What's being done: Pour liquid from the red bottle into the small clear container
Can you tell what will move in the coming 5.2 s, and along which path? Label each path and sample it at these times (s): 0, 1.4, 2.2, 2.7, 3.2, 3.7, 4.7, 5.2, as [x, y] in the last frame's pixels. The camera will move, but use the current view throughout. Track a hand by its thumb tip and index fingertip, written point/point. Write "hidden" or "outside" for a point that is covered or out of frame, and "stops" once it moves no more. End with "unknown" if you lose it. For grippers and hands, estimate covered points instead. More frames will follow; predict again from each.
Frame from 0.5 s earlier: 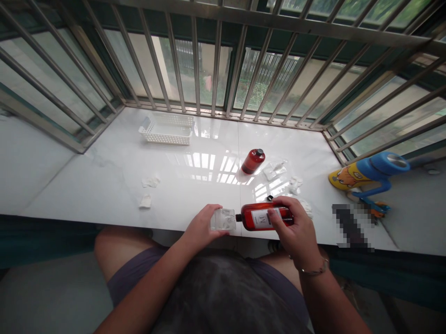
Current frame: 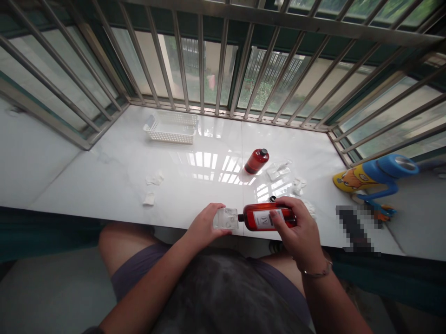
red bottle with white label: [268, 217] [262, 217] [262, 216] [260, 224] [255, 239] [244, 243] [224, 229] [223, 228]
small black bottle cap: [272, 198] [272, 198] [272, 198] [272, 198] [272, 198] [272, 198] [260, 207] [246, 223]
small clear square container: [226, 219] [225, 219] [224, 219] [225, 219] [219, 208] [223, 206] stops
left hand: [229, 232]/[225, 209] [229, 231]/[225, 209] [228, 231]/[225, 209] [226, 231]/[225, 208] [219, 217]/[217, 197] [250, 275]/[250, 217] [226, 239]/[227, 211] [224, 237]/[228, 211]
right hand: [274, 212]/[276, 203] [266, 212]/[270, 203] [269, 210]/[271, 203] [275, 214]/[269, 213] [259, 220]/[249, 222] [247, 215]/[232, 222] [259, 211]/[258, 203] [250, 229]/[242, 218]

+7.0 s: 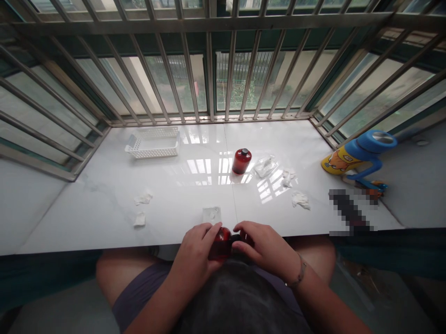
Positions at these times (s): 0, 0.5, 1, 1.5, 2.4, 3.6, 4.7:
red bottle with white label: [219, 243] [217, 241] [217, 241] [217, 242] [221, 238] [213, 173] [223, 174]
small black bottle cap: [235, 239] [232, 239] [230, 237] [231, 239] [238, 235] [215, 162] [225, 164]
left hand: [215, 252]/[221, 225] [214, 251]/[219, 224] [213, 250]/[217, 224] [214, 251]/[219, 224] [215, 244]/[224, 221] [225, 180]/[213, 162] [202, 235]/[195, 213]
right hand: [234, 243]/[235, 236] [233, 249]/[232, 233] [235, 256]/[230, 225] [235, 252]/[232, 221] [233, 233]/[239, 225] [253, 229]/[250, 231] [292, 184]/[283, 184]

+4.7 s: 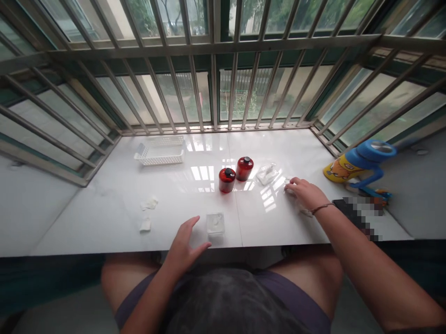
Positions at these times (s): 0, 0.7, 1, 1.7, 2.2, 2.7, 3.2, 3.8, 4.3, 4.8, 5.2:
red bottle with white label: [226, 181] [226, 181] [226, 181] [226, 181] [226, 181] [226, 181] [226, 181] [226, 181] [226, 181] [236, 184] [248, 186]
small black bottle cap: [229, 172] [229, 172] [229, 172] [229, 172] [229, 172] [229, 172] [229, 172] [229, 172] [229, 172] [239, 177] [251, 178]
small clear square container: [215, 225] [226, 225] [225, 226] [227, 226] [227, 226] [226, 227] [226, 227] [237, 222] [276, 202] [285, 189] [285, 187]
white pump cap: [288, 188] [247, 220] [231, 221] [228, 223] [228, 224] [227, 224] [227, 223] [241, 219] [280, 194] [290, 183] [290, 182]
left hand: [206, 241]/[199, 218] [230, 238]/[226, 214] [229, 238]/[226, 215] [230, 238]/[227, 214] [230, 238]/[227, 214] [227, 234]/[226, 214] [225, 233]/[226, 215] [238, 227]/[236, 209] [232, 196]/[213, 176] [244, 192]/[236, 177] [234, 174]/[228, 166]
right hand: [294, 191]/[286, 191] [247, 226]/[246, 217] [234, 225]/[232, 216] [241, 236]/[240, 212] [240, 236]/[240, 215] [229, 229]/[235, 206] [226, 228]/[231, 212] [237, 222]/[246, 217] [273, 196]/[287, 196] [278, 186]/[289, 179] [274, 167]/[276, 161]

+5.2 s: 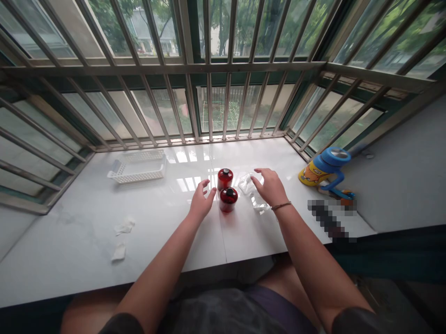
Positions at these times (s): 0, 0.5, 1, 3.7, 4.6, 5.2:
red bottle with white label: [224, 179] [222, 179] [177, 214] [166, 238] stops
small clear square container: [261, 203] [261, 203] [261, 203] [230, 187] stops
white pump cap: [263, 199] [263, 199] [263, 199] [232, 181] stops
clear square container with pump top: [247, 186] [250, 183] [244, 221] [219, 237] [218, 242] [220, 242]
left hand: [215, 188]/[209, 180] [227, 185]/[222, 171] [184, 222]/[173, 205] [143, 308]/[146, 310] [221, 252]/[219, 231] [223, 254]/[219, 231]
right hand: [253, 178]/[254, 172] [255, 172]/[253, 168] [246, 214]/[245, 207] [232, 180]/[231, 175] [217, 243]/[220, 229] [233, 244]/[229, 223]

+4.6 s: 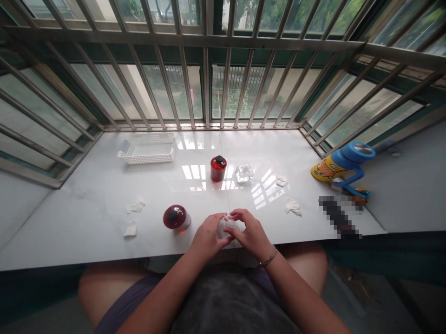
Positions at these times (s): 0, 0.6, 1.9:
right hand: [227, 228]/[230, 215] [243, 229]/[240, 209] [238, 233]/[241, 209]

